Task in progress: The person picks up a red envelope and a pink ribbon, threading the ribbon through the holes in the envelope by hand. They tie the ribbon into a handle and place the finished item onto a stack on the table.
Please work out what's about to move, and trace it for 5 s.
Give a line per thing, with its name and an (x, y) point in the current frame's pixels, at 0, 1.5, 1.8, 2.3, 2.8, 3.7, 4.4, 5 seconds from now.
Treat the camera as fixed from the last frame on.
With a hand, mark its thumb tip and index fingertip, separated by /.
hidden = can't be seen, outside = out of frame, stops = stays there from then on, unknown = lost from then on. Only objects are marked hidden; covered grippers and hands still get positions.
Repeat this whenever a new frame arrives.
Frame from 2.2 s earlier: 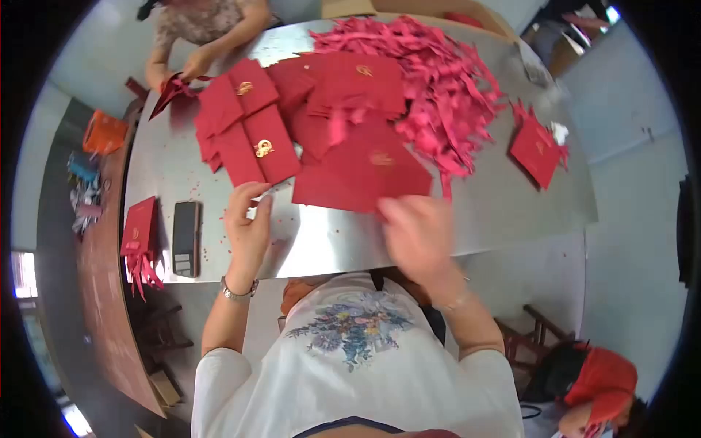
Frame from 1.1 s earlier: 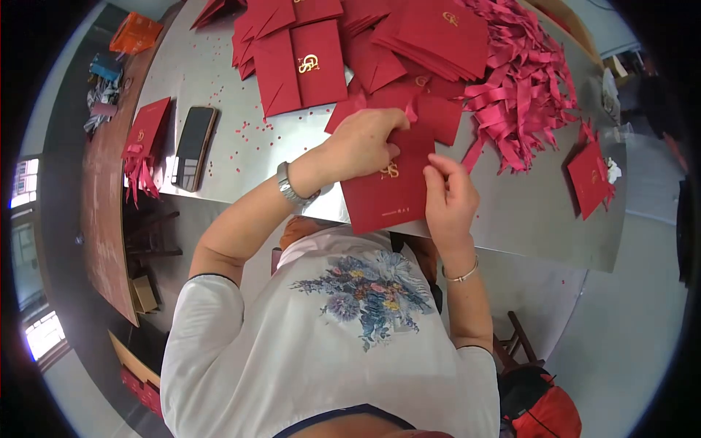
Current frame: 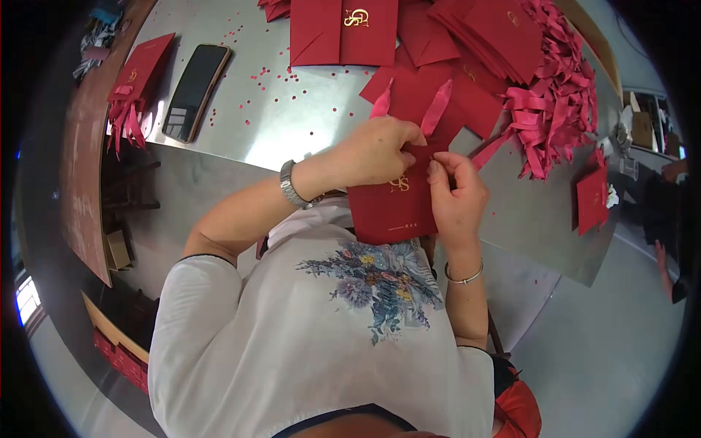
red paper envelope with gold logo: (396, 195) (395, 196) (393, 198) (393, 197) (392, 202) (405, 200) (408, 208) (396, 209)
pink satin ribbon: (489, 150) (481, 152) (477, 150) (480, 143) (481, 157) (463, 202) (480, 226) (438, 191)
left hand: (410, 158)/(417, 144) (409, 160)/(414, 143) (407, 161)/(413, 144) (406, 156)/(415, 148) (414, 159)/(417, 159) (372, 167)/(378, 152) (378, 169)/(387, 154) (377, 172)/(377, 164)
right hand: (432, 164)/(438, 159) (429, 164)/(434, 160) (425, 159)/(429, 158) (418, 156)/(428, 146) (413, 173)/(431, 158) (472, 231)/(483, 199) (508, 264)/(510, 251) (395, 185)/(401, 183)

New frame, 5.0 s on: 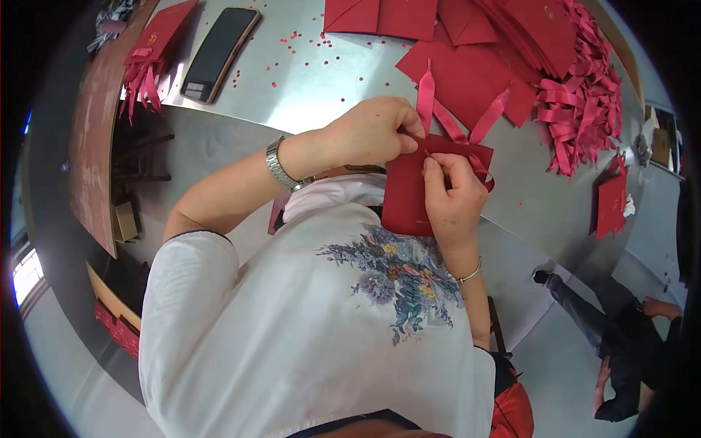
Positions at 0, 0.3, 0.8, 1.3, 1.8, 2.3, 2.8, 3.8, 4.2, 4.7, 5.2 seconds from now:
red paper envelope with gold logo: (427, 186) (423, 184) (408, 184) (404, 182) (400, 178) (399, 178) (400, 172) (431, 148) (439, 156) (442, 159) (465, 181)
pink satin ribbon: (479, 168) (480, 166) (477, 164) (477, 166) hidden hidden hidden (421, 146) (449, 150) (430, 124) (445, 135)
left hand: (410, 146)/(410, 138) (407, 146)/(408, 136) (401, 146)/(408, 135) (403, 142)/(412, 134) (401, 139)/(406, 129) (396, 139)/(402, 132) (394, 145)/(403, 138) (398, 117)/(408, 117) (389, 72)/(393, 69) (376, 20)/(373, 22) (415, 137)/(424, 122)
right hand: (429, 161)/(434, 160) (429, 156)/(433, 158) (421, 155)/(427, 157) (423, 156)/(428, 152) (420, 146)/(424, 148) (417, 143)/(423, 146) (414, 139)/(428, 134) (414, 159)/(430, 131) (427, 189)/(507, 155) (429, 188)/(495, 150) (442, 194)/(516, 170)

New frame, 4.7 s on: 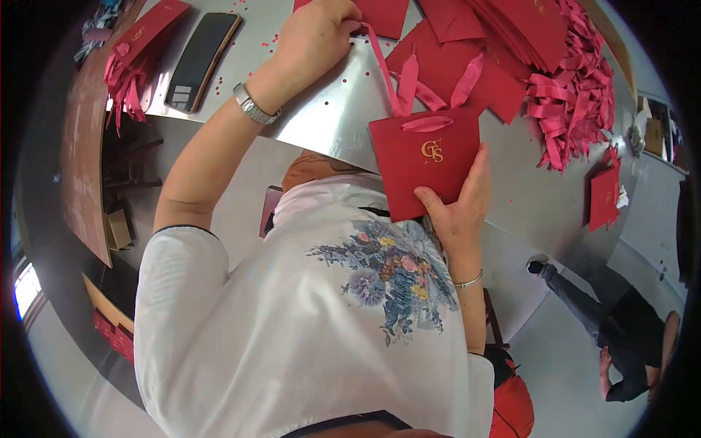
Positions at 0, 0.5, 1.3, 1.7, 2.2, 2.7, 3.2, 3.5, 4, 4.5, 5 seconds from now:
red paper envelope with gold logo: (427, 163) (432, 161) (501, 182) (599, 192) (612, 202) stops
pink satin ribbon: (416, 125) (431, 135) (548, 181) (622, 207) (633, 211) hidden hidden hidden hidden hidden hidden
red paper envelope with gold logo: (533, 22) (533, 22) (533, 22) (533, 22) (533, 22) (534, 22) (461, 78) (444, 92) (451, 95) (422, 125) (413, 138)
pink satin ribbon: hidden hidden hidden hidden hidden hidden hidden (577, 104) (595, 139) (521, 184) (511, 182)
left hand: (358, 19)/(355, 21) (401, 139)/(409, 123) (521, 182)/(542, 124) (475, 139)/(484, 93) (494, 11)/outside (500, 4)/outside (401, 84)/(396, 72) (392, 100)/(384, 85) (468, 76)/(479, 49) (445, 95)/(443, 75) (431, 99)/(435, 84)
right hand: (417, 189)/(484, 149) (430, 195)/(505, 169) (543, 232)/(548, 223) (594, 219)/(604, 228) (602, 202)/(613, 203) (565, 125)/(572, 122) (536, 195)/(559, 167) (575, 97)/(585, 100) (648, 122)/(650, 119) (470, 110)/(467, 111) (446, 101)/(451, 112)

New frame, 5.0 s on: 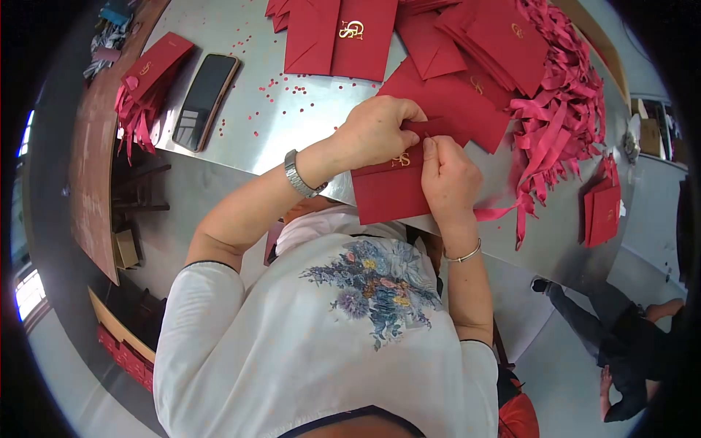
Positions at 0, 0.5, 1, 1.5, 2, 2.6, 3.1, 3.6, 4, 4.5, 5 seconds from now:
red paper envelope with gold logo: (400, 175) (396, 180) (382, 200) (381, 201) (385, 199) (393, 202) (381, 206) (376, 207) (365, 213) (376, 209) (368, 208)
pink satin ribbon: (492, 212) (507, 204) (492, 219) (417, 175) (426, 183) (471, 220) (423, 180) (417, 177) (412, 176) stops
left hand: (413, 138)/(418, 122) (410, 141)/(417, 128) (396, 149)/(409, 149) (364, 116)/(362, 112) (349, 169)/(347, 160) (357, 168)/(357, 158) (349, 176)/(351, 166) (349, 173)/(351, 166) (349, 180)/(353, 172) (345, 178)/(348, 168) (339, 176)/(342, 166)
right hand: (427, 139)/(433, 149) (423, 140)/(430, 147) (405, 167)/(419, 173) (398, 177)/(418, 178) (421, 202)/(435, 186) (517, 338)/(522, 297) (373, 193)/(378, 183) (366, 184)/(372, 183) (362, 180)/(369, 186) (368, 187)/(374, 185) (357, 185)/(361, 180)

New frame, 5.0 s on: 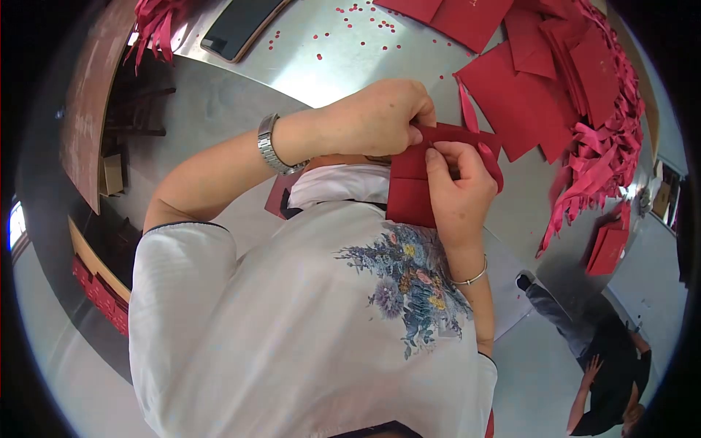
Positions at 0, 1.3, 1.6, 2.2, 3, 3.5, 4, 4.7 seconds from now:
red paper envelope with gold logo: (429, 178) (416, 175) (425, 175) (427, 179) (422, 177) (427, 181) (445, 176) (452, 163)
pink satin ribbon: (491, 163) (489, 162) (489, 159) (495, 169) (493, 160) (498, 179) (503, 170) (482, 175)
left hand: (414, 135)/(420, 125) (414, 130)/(414, 122) (414, 131)/(417, 121) (420, 133)/(420, 128) (417, 130)/(417, 122) (429, 126)/(431, 122) (429, 120)/(428, 119) (434, 83)/(439, 81)
right hand: (431, 152)/(436, 147) (427, 142)/(431, 142) (429, 144)/(435, 143) (432, 157)/(438, 153) (433, 142)/(440, 138) (422, 148)/(438, 137) (436, 161)/(458, 145) (475, 189)/(493, 185)

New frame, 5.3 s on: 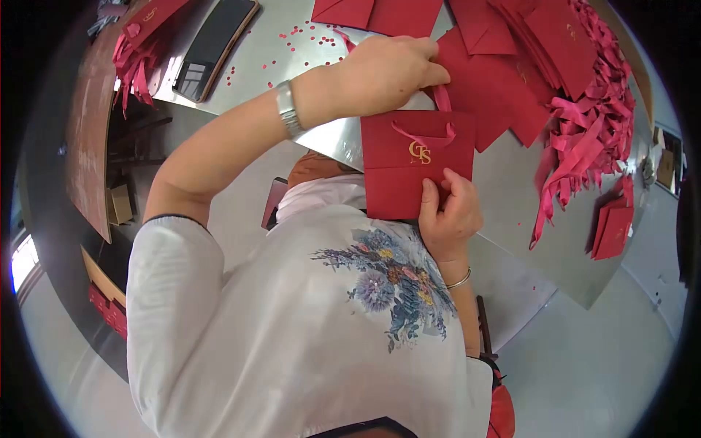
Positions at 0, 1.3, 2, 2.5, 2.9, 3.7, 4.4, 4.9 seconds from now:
red paper envelope with gold logo: (418, 164) (475, 174) (484, 161) (459, 157) (439, 166) (437, 170) (419, 171) (413, 170)
pink satin ribbon: (427, 140) (472, 133) (547, 101) (515, 82) (501, 95) (499, 96) (489, 99) (489, 98)
pink satin ribbon: hidden hidden (555, 200) (563, 224) (573, 173) (659, 252) (535, 161) (536, 156)
left hand: (419, 78)/(439, 74) (442, 125)/(449, 119) (472, 117)/(492, 106) (483, 125)/(485, 109) (460, 136)/(463, 113) (458, 136)/(460, 118) (444, 131)/(452, 119) (443, 131)/(451, 125)
right hand: (427, 182)/(444, 171) (496, 214)/(516, 196) (552, 217)/(562, 210) (560, 245)/(568, 238) (557, 190)/(581, 174) unknown

